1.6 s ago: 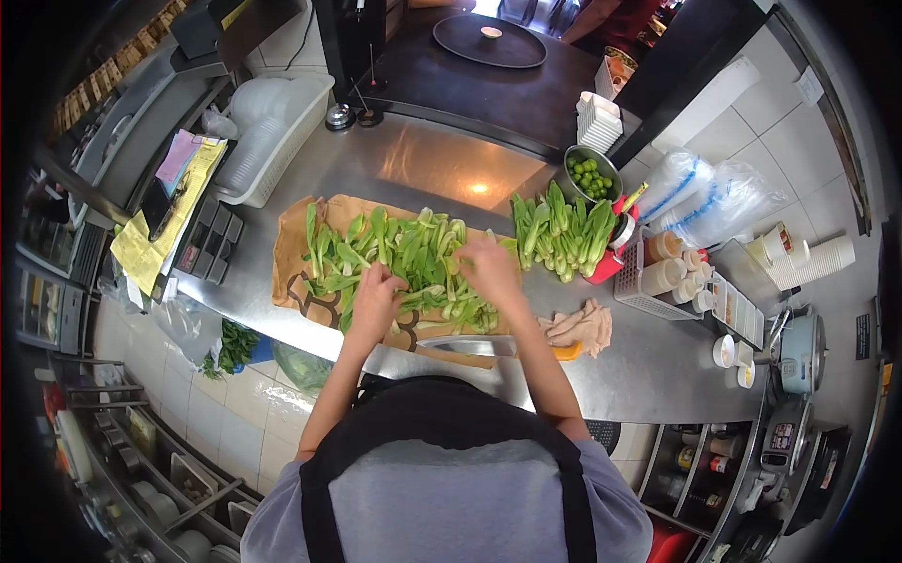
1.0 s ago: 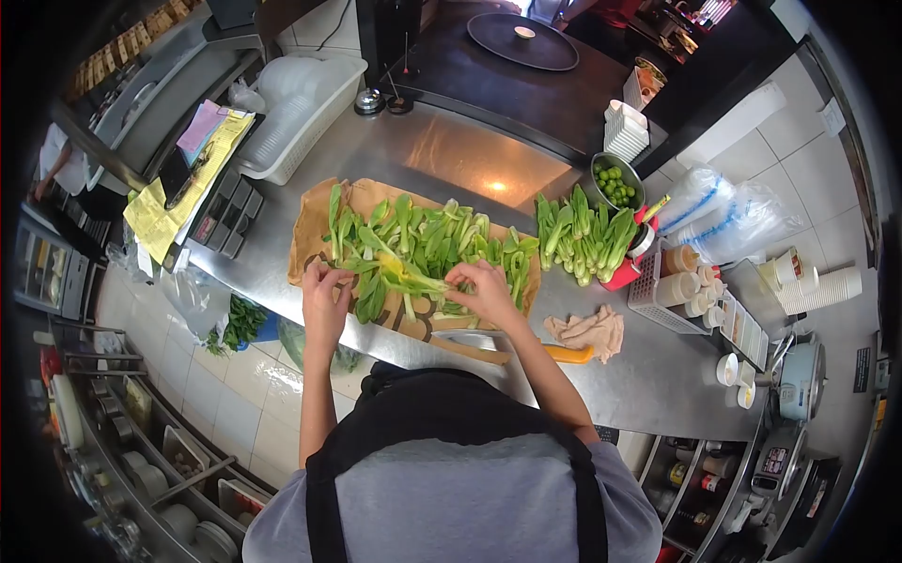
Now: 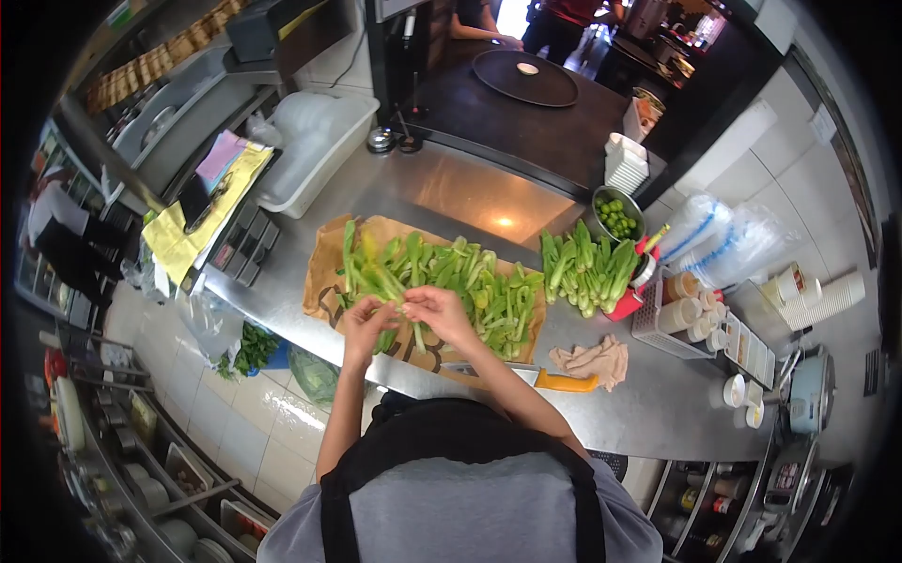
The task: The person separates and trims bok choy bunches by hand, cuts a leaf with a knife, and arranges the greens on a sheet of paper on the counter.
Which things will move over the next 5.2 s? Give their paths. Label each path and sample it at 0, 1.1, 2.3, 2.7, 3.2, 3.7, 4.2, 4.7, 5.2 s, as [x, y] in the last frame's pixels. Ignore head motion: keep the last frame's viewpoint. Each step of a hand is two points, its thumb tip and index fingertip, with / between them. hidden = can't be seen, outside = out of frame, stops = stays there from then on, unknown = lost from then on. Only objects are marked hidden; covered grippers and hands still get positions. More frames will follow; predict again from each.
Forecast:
bok choy stalk with a yellowed leaf: [381, 277] [359, 269] [359, 269] [359, 269] hidden hidden hidden hidden hidden
small leafy bok choy bunch: hidden [440, 262] [441, 244] [448, 249] [567, 224] [589, 255] stops
bok choy bunch with a long broad leaf: hidden hidden hidden hidden hidden [461, 268] [452, 269] [429, 254] [468, 240]
left hand: [391, 304]/[390, 310] [420, 305]/[420, 291] [418, 287]/[416, 281] [418, 289]/[416, 281] [379, 264]/[377, 258] [436, 298]/[447, 278] [398, 317]/[408, 306] [442, 284]/[440, 284] [441, 287]/[441, 280]
right hand: [407, 308]/[404, 297] [461, 267]/[460, 251] [443, 283]/[437, 279] [439, 288]/[435, 285] [541, 249]/[542, 247] [478, 261]/[477, 247] [464, 270]/[470, 252] [457, 290]/[458, 272] [466, 275]/[466, 273]

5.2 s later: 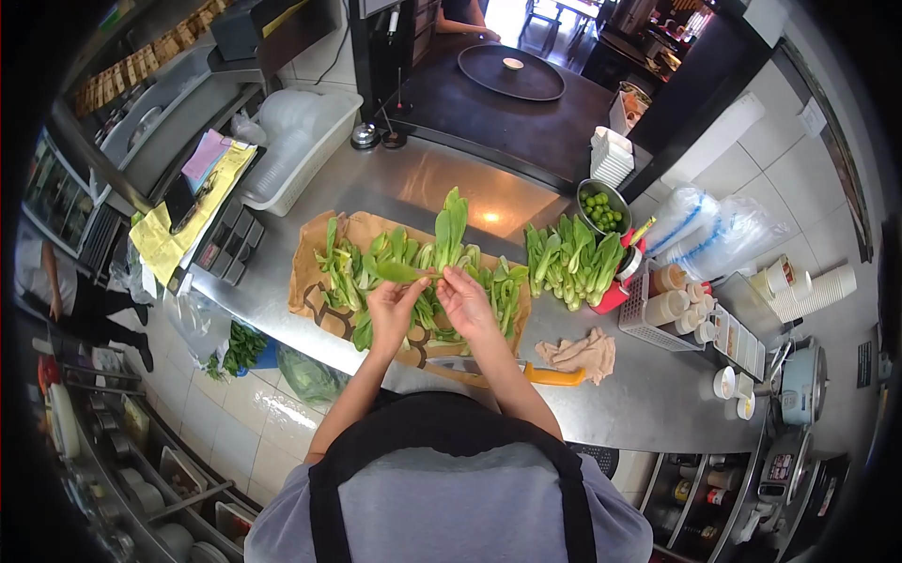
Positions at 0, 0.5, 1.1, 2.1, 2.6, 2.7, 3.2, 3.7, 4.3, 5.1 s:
bok choy bunch with a long broad leaf: [450, 234] [499, 218] [409, 258] [583, 244] stops
single bok choy leaf: [399, 272] [376, 261] hidden hidden hidden hidden hidden hidden hidden hidden
bok choy bunch with spreading leaves: hidden hidden hidden [438, 264] [419, 273] [424, 273] [416, 273] [390, 246] [386, 251] [419, 252]
left hand: [423, 282]/[423, 274] [403, 279]/[399, 268] [425, 284]/[430, 272] [393, 300]/[394, 286] [387, 281]/[398, 267] [389, 279]/[400, 269] [394, 277]/[396, 257] [388, 273]/[392, 264] [395, 282]/[398, 271] [397, 287]/[394, 271]
right hand: [449, 269]/[448, 267] [490, 255]/[494, 249] [441, 287]/[450, 271] [456, 253]/[456, 242] [436, 268]/[442, 255] [441, 271]/[449, 259] [442, 280]/[437, 264] [407, 274]/[410, 261] [402, 276]/[406, 267] [407, 272]/[403, 269]

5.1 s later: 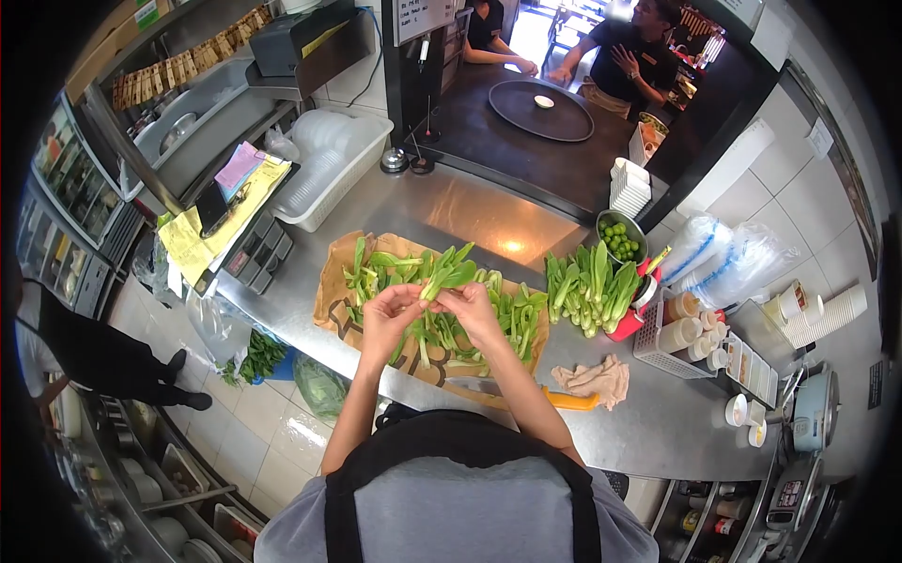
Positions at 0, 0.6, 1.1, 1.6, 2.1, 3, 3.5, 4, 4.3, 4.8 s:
bok choy bunch with spreading leaves: [445, 273] [444, 279] [432, 288] [439, 308] [444, 308] [444, 293] [450, 296] [442, 306] [425, 299] [412, 276]
left hand: [424, 305]/[421, 290] [415, 302]/[414, 285] [401, 304]/[404, 287] [411, 322]/[424, 295] [413, 332]/[429, 298] [415, 306]/[417, 288] [423, 310]/[423, 291] [413, 315]/[410, 299] [404, 320]/[409, 310] [391, 300]/[386, 290]
right hand: [434, 291]/[430, 288] [434, 299]/[433, 293] [462, 287]/[456, 274] [457, 298]/[461, 292] [460, 296]/[455, 291] [469, 296]/[466, 287] [480, 287]/[475, 279] [462, 308]/[460, 302] [437, 308]/[433, 295] [424, 310]/[425, 304]

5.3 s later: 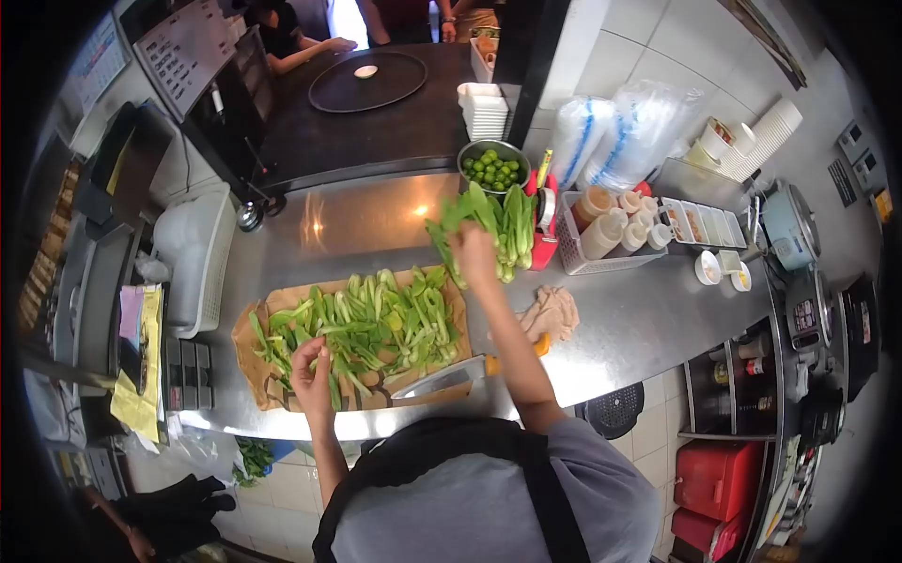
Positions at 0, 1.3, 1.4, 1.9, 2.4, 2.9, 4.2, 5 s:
bok choy bunch with spreading leaves: [465, 214] [443, 241] [443, 241] [443, 241] hidden hidden hidden hidden
slender bok choy bunch: hidden [312, 339] [303, 332] [316, 335] [324, 304] [333, 301] [456, 236] [456, 236]
wide-leafed bok choy bunch: hidden hidden hidden hidden hidden hidden [339, 308] [279, 343]
left hand: [326, 354]/[321, 343] [342, 355]/[342, 339] [340, 352]/[338, 339] [336, 352]/[329, 343] [326, 353]/[323, 349] [306, 356]/[306, 352] [316, 366]/[306, 358] [316, 357]/[315, 348]
right hand: [451, 234]/[458, 233] [350, 339]/[354, 325] [351, 344]/[355, 332] [343, 355]/[349, 343] [344, 344]/[341, 334] [352, 339]/[342, 333] [344, 302]/[341, 287] [327, 355]/[323, 342]

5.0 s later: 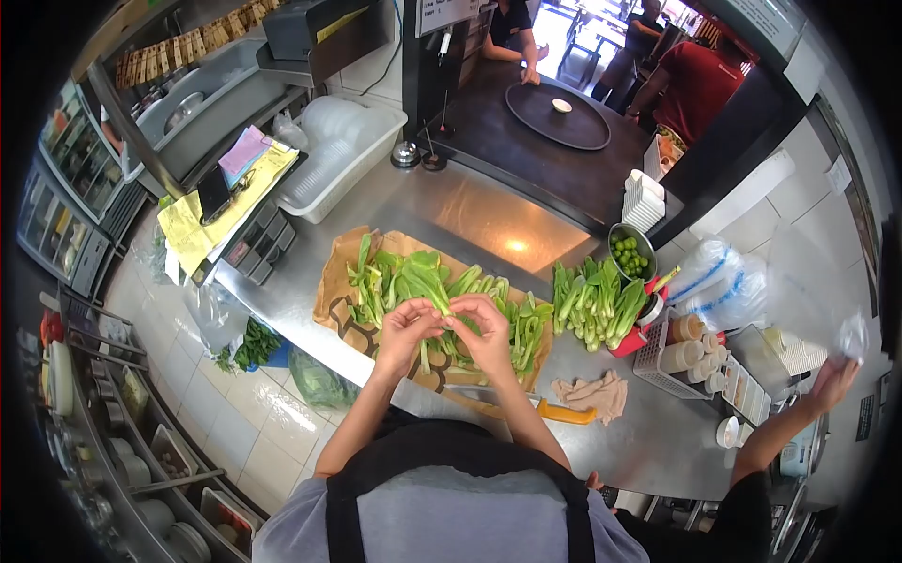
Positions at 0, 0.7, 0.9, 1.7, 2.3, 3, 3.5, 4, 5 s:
wide-leafed bok choy bunch: [426, 281] [436, 281] [421, 282] [422, 294] [631, 298] [630, 310] stops
long bok choy bunch: hidden hidden hidden hidden hidden [458, 296] [455, 286] [446, 278] [483, 292]
left hand: [434, 314]/[435, 305] [434, 316]/[434, 310] [433, 314]/[434, 307] [431, 313]/[431, 308] [433, 311]/[435, 300] [451, 338]/[457, 330] [462, 308]/[466, 301] [449, 318]/[447, 311] [442, 314]/[442, 300]
right hand: [449, 318]/[454, 306] [449, 314]/[449, 308] [447, 311]/[447, 306] [448, 324]/[451, 304] [611, 307]/[618, 299] [472, 287]/[481, 275] [478, 305]/[483, 294] [460, 325]/[459, 312] [520, 317]/[532, 303]

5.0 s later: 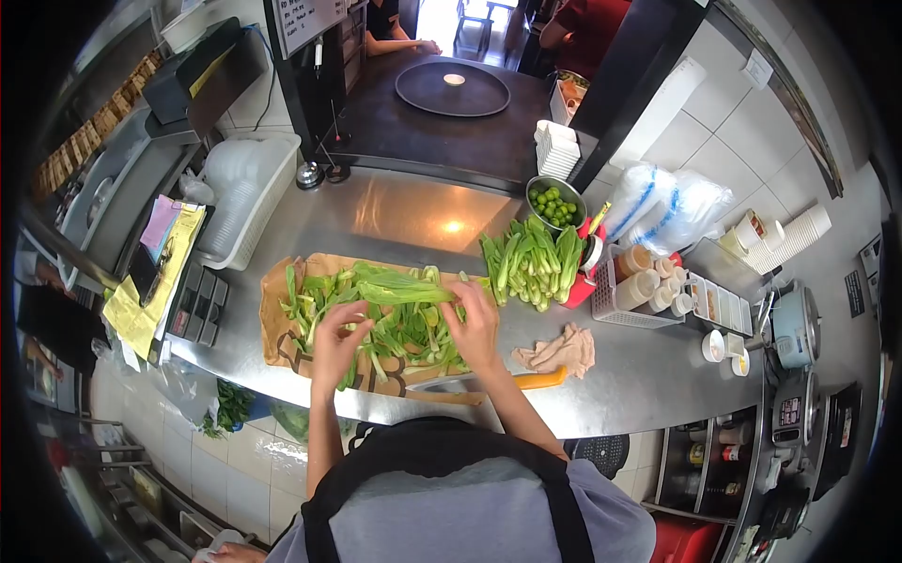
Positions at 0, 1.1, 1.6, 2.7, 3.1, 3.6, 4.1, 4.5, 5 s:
long bok choy bunch: [402, 289] [334, 312] [308, 289] [372, 309] [546, 252] stops
small bok choy bunch with oval leaves: hidden hidden hidden hidden hidden hidden [406, 286] [361, 296] [361, 298]
left hand: [369, 323]/[365, 309] [361, 335]/[362, 324] [335, 320]/[330, 307] [391, 330]/[393, 314] [383, 336]/[383, 316] [393, 339]/[386, 318] [411, 351]/[410, 335] [385, 326]/[386, 314] [380, 327]/[381, 321]
right hand: [444, 303]/[450, 286] [372, 332]/[374, 325] [350, 308]/[349, 306] [409, 321]/[413, 308] [532, 274]/[538, 265] [427, 274]/[422, 263] [414, 280]/[414, 261] [398, 328]/[395, 315] [394, 323]/[393, 314]

